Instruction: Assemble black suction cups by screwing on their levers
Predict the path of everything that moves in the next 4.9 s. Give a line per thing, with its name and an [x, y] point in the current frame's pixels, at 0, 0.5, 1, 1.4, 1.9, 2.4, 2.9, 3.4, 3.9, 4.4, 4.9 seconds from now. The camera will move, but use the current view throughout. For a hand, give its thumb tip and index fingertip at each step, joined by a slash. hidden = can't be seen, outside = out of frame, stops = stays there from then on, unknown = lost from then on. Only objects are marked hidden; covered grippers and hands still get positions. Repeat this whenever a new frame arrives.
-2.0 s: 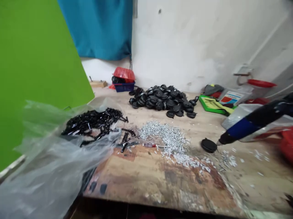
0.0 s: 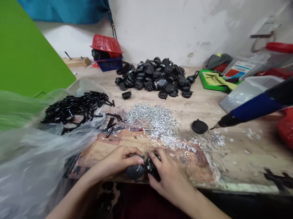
black suction cup: [153, 166] [150, 154] [148, 154] [148, 154] [148, 154] [148, 154] [148, 154] [151, 154] [153, 154] [153, 160] [153, 160]
black suction cup: [135, 170] [137, 162] stops
black plastic lever: hidden hidden hidden hidden hidden [138, 135] [147, 142] [145, 144] [146, 158] [162, 160] [163, 160]
left hand: [142, 160]/[145, 160] [140, 155]/[141, 151] [124, 130]/[125, 130] [123, 121]/[125, 122] [128, 122]/[130, 121] [140, 138]/[140, 133] [147, 144]/[143, 142] [145, 148]/[146, 144] [150, 157]/[153, 155] [156, 161]/[158, 162] [156, 163]/[157, 162]
right hand: [153, 173]/[148, 154] [152, 162]/[142, 152] [146, 130]/[141, 131] [151, 133]/[150, 135] [149, 132]/[145, 134] [148, 133]/[144, 131] [149, 139]/[147, 142] [158, 143]/[151, 138] [160, 162]/[154, 161] [161, 161]/[158, 155] [160, 161]/[158, 155]

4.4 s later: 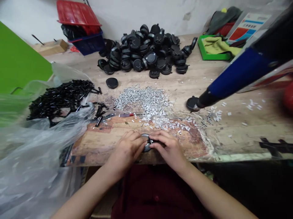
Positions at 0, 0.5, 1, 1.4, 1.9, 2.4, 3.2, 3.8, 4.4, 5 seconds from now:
black suction cup: [146, 143] [146, 143] [147, 141] [151, 147] [150, 149] [151, 150] [145, 136] [153, 125] [153, 117] [153, 124]
black plastic lever: [152, 142] [153, 141] [154, 141] [147, 139] hidden hidden [138, 133] [152, 122] [156, 113] [153, 129]
left hand: [146, 144]/[149, 144] [146, 145]/[148, 145] [145, 146]/[149, 144] [144, 144]/[147, 139] [142, 147]/[146, 142] [142, 148]/[145, 142] [138, 139]/[136, 133] [133, 119]/[135, 120] [142, 108]/[142, 110] [146, 119]/[149, 116]
right hand: [152, 143]/[148, 138] [151, 143]/[148, 138] [152, 143]/[149, 136] [142, 161]/[149, 134] [142, 164]/[145, 138] [141, 166]/[146, 139] [142, 140]/[135, 128] [155, 122]/[152, 115] [157, 112]/[157, 106] [157, 121]/[157, 110]

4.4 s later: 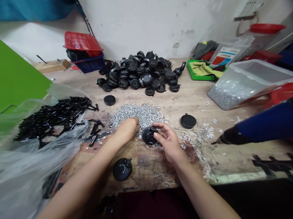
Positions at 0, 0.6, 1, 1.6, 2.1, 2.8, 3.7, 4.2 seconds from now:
black suction cup: [149, 136] [148, 146] [146, 152] [150, 158] [144, 155] [107, 145] [120, 152] [125, 160]
black plastic lever: [152, 134] [149, 154] [148, 162] [152, 167] [148, 162] [101, 140] [116, 143] [122, 149]
left hand: [139, 126]/[139, 128] [143, 143]/[145, 141] [141, 149]/[141, 148] [143, 154]/[143, 156] [138, 161]/[144, 153] [107, 145]/[110, 142] [124, 154]/[125, 141] [134, 163]/[128, 142]
right hand: [153, 133]/[153, 126] [153, 145]/[153, 134] [151, 150]/[151, 136] [154, 154]/[150, 132] [150, 153]/[154, 132] [124, 132]/[121, 133] [126, 143]/[124, 144] [132, 152]/[133, 154]

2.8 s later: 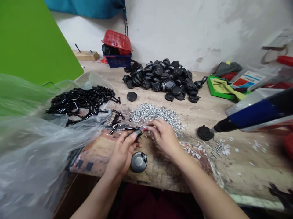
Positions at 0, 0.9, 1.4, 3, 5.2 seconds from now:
black suction cup: [135, 135] [149, 143] [155, 151] [176, 164] [169, 168]
black plastic lever: [130, 129] [147, 134] [153, 141] [174, 154] [163, 157]
blue and black electric screwdriver: [261, 113] [261, 113] [261, 113] outside hidden
left hand: [136, 134]/[137, 132] [155, 146]/[153, 135] [165, 156]/[157, 136] [188, 164]/[181, 158] [172, 158]/[173, 160]
right hand: [150, 127]/[146, 127] [160, 136]/[161, 136] [166, 145]/[171, 146] [274, 201]/[280, 195] unknown

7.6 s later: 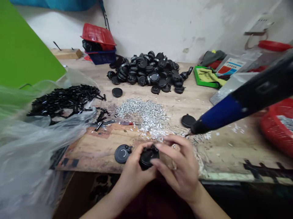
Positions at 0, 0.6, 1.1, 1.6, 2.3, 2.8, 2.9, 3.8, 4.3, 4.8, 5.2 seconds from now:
black suction cup: [149, 158] [103, 148] [96, 141] [99, 141] stops
black plastic lever: [150, 148] [99, 140] [93, 139] [96, 140] stops
black plastic lever: hidden hidden hidden hidden hidden [132, 135] [133, 136] [124, 147] [125, 150] [131, 149] [129, 149]
left hand: [159, 165]/[155, 147] [112, 151]/[110, 136] [94, 145]/[95, 131] [110, 114]/[113, 116] [111, 111]/[113, 111] [133, 138]/[133, 135] [134, 141]/[134, 137] [124, 150]/[124, 147] [123, 153]/[125, 152] [125, 155]/[127, 156] [122, 157]/[126, 159]
right hand: [157, 160]/[153, 150] [106, 148]/[102, 145] [105, 141]/[100, 137] [149, 123]/[147, 126] [145, 128]/[145, 130] [139, 133]/[135, 133] [139, 134]/[137, 134] [130, 146]/[132, 143] [128, 151]/[123, 148] [130, 149]/[124, 148] [130, 150]/[124, 150]

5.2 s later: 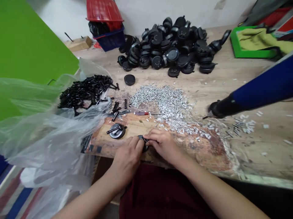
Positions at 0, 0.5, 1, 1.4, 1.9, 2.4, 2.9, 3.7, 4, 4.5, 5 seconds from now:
black suction cup: [143, 144] [146, 147] [150, 154] [149, 156] [152, 143] [171, 129] [175, 131] [175, 131] [178, 132] [180, 135] [179, 140]
black plastic lever: [146, 141] [141, 146] [144, 145] [144, 144] [159, 135] [171, 128] [172, 129] [178, 132] [183, 135] [181, 143] [182, 149]
left hand: [140, 148]/[143, 150] [141, 145]/[141, 138] [143, 151]/[145, 145] [143, 150]/[145, 144] [145, 145]/[144, 138] [150, 117]/[150, 116] [155, 118]/[158, 119] [158, 117]/[159, 120] [158, 115]/[158, 118] [174, 131]/[176, 131] [171, 137]/[175, 137]
right hand: [148, 141]/[141, 141] [148, 156]/[150, 135] [144, 168]/[142, 143] [143, 170]/[144, 142] [153, 152]/[154, 129] [175, 132]/[171, 119] [180, 127]/[173, 120] [184, 128]/[181, 118] [187, 130]/[182, 119] [187, 134]/[182, 124] [186, 135]/[179, 127]

